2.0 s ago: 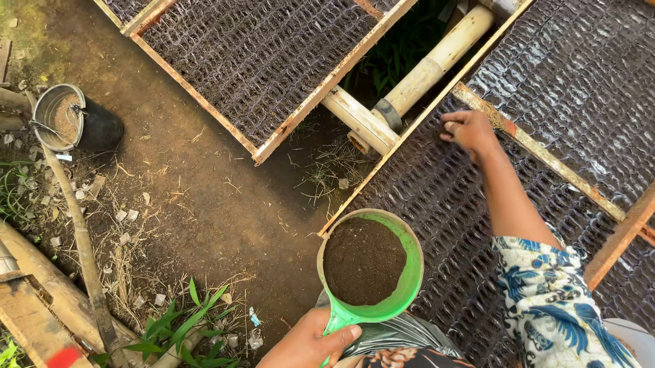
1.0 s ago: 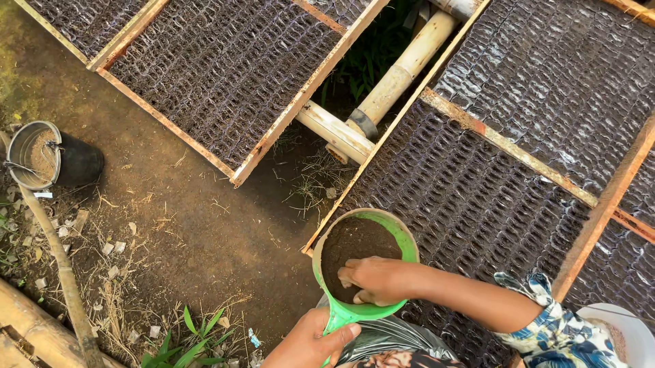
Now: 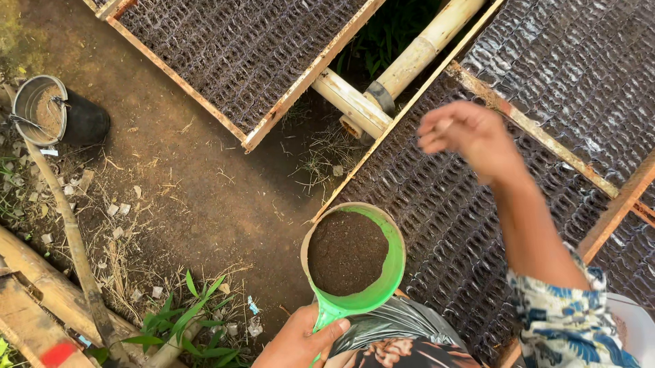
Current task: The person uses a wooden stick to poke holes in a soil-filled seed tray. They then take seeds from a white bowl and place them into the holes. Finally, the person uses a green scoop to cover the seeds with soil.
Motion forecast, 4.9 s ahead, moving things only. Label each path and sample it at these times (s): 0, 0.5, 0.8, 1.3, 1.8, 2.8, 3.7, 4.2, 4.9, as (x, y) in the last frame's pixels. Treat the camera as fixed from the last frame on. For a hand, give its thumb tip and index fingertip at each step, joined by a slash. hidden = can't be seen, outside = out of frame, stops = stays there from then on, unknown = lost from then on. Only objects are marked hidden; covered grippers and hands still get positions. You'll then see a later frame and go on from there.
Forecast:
green plastic scoop with soil: (353, 259) (330, 303) (306, 309) (305, 308) (320, 303) (335, 289) (360, 264) (362, 249) (366, 250)
left hand: (346, 323)/(344, 332) outside outside outside (311, 366)/outside (321, 358)/(324, 360) (347, 329)/(354, 331) (353, 314)/(346, 323) (360, 314)/(354, 323)
right hand: (436, 127)/(425, 125) (329, 326)/(317, 308) (312, 306)/(307, 308) (408, 193)/(399, 180) (317, 323)/(315, 303) (454, 136)/(444, 130) (405, 191)/(399, 194) (495, 79)/(491, 74) (392, 202)/(378, 212)

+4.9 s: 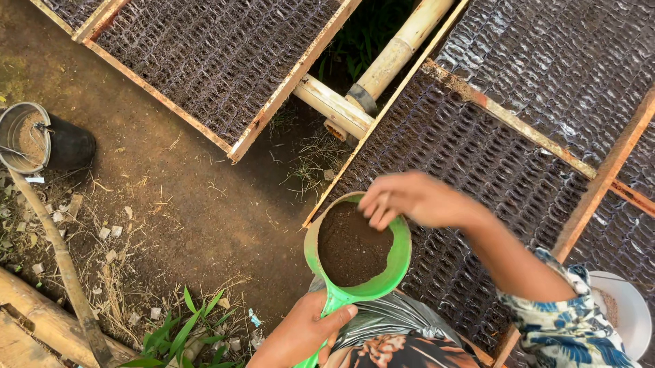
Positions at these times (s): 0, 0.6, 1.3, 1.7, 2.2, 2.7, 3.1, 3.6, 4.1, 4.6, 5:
green plastic scoop with soil: (357, 247) (358, 258) (371, 233) (376, 224) (358, 237) (346, 264) (336, 287) (330, 323) (322, 325) (327, 325) (335, 326)
left hand: (355, 311)/(350, 321) (354, 323)/(340, 333) (361, 290)/(360, 297) (367, 277)/(377, 277) (352, 300)/(358, 302) (347, 332)/(354, 331) (333, 352)/(347, 336) outside outside outside outside
right hand: (377, 197)/(365, 209) (357, 272)/(355, 274) (459, 107)/(454, 105) (466, 105)/(460, 103) (466, 110)/(457, 101) (456, 126)/(444, 117) (422, 190)/(409, 189) (325, 349)/(321, 331) (353, 274)/(344, 276) (428, 180)/(420, 174) (330, 322)/(329, 315)

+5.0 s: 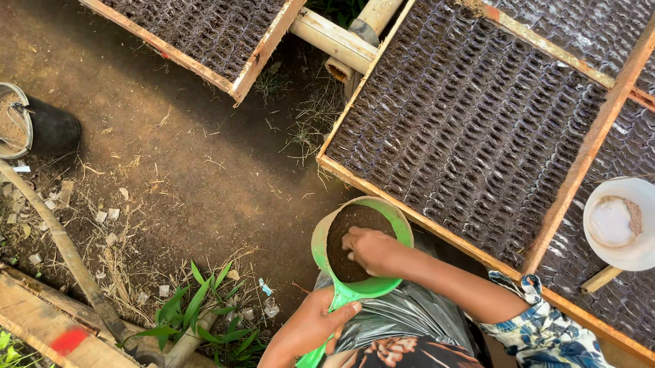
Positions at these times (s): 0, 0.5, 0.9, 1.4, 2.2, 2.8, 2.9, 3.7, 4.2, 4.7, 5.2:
green plastic scoop with soil: (362, 248) (361, 249) (366, 253) (371, 257) (410, 274) (405, 277) (406, 276) (404, 276) (400, 275) (401, 267) (414, 264)
left hand: (359, 306)/(343, 317) (363, 306)/(350, 317) (370, 309)/(379, 297) (380, 310)/(386, 292) (428, 331)/(416, 346) (422, 335)/(412, 353) (425, 334)/(414, 349) (426, 332)/(416, 348) (421, 332)/(410, 349) (422, 324)/(412, 343) (432, 322)/(421, 338)
right hand: (352, 257)/(350, 252) (395, 174)/(391, 181) (460, 49)/(456, 44) (463, 57)/(454, 53) (407, 290)/(400, 288) (466, 138)/(450, 132) (441, 184)/(427, 186) (416, 202)/(400, 200) (403, 161)/(384, 154) (406, 241)/(389, 244) (409, 291)/(407, 283)

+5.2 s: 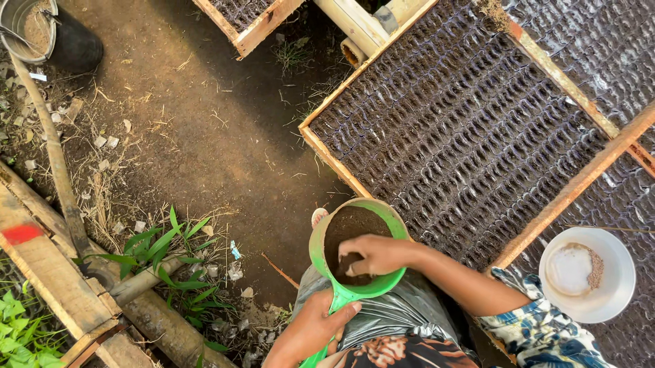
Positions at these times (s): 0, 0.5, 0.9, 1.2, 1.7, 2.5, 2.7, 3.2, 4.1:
green plastic scoop with soil: (359, 248) (360, 251) (365, 252) (374, 255) (386, 254) (367, 254) (364, 258) (361, 273) (361, 276)
left hand: (359, 306)/(342, 318) (361, 309)/(353, 319) (367, 312)/(360, 322) (375, 315)/(364, 329) (386, 318)/(374, 336) (375, 318)/(377, 321) (372, 322)/(366, 334) (372, 332)/(369, 350) (374, 332)/(363, 346)
right hand: (350, 274)/(350, 267) (466, 100)/(453, 86) (506, 70)/(499, 60) (378, 252)/(353, 257) (390, 271)/(384, 270) (525, 24)/(522, 20) (521, 36)/(517, 31) (474, 84)/(465, 77) (397, 189)/(384, 180)

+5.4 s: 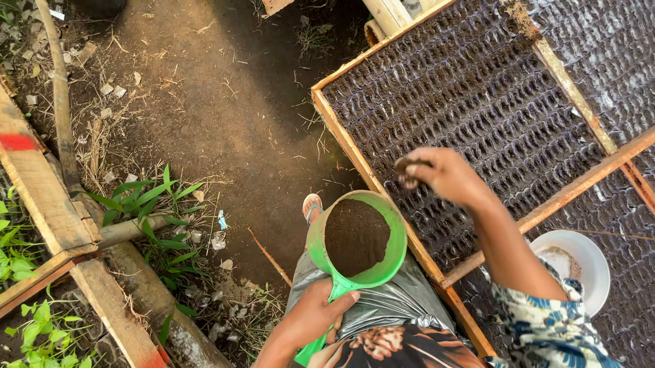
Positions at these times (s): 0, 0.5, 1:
green plastic scoop with soil: (356, 241) (364, 239) (372, 232)
right hand: (410, 175)/(396, 173) (513, 94)/(504, 87) (349, 271)/(344, 251)

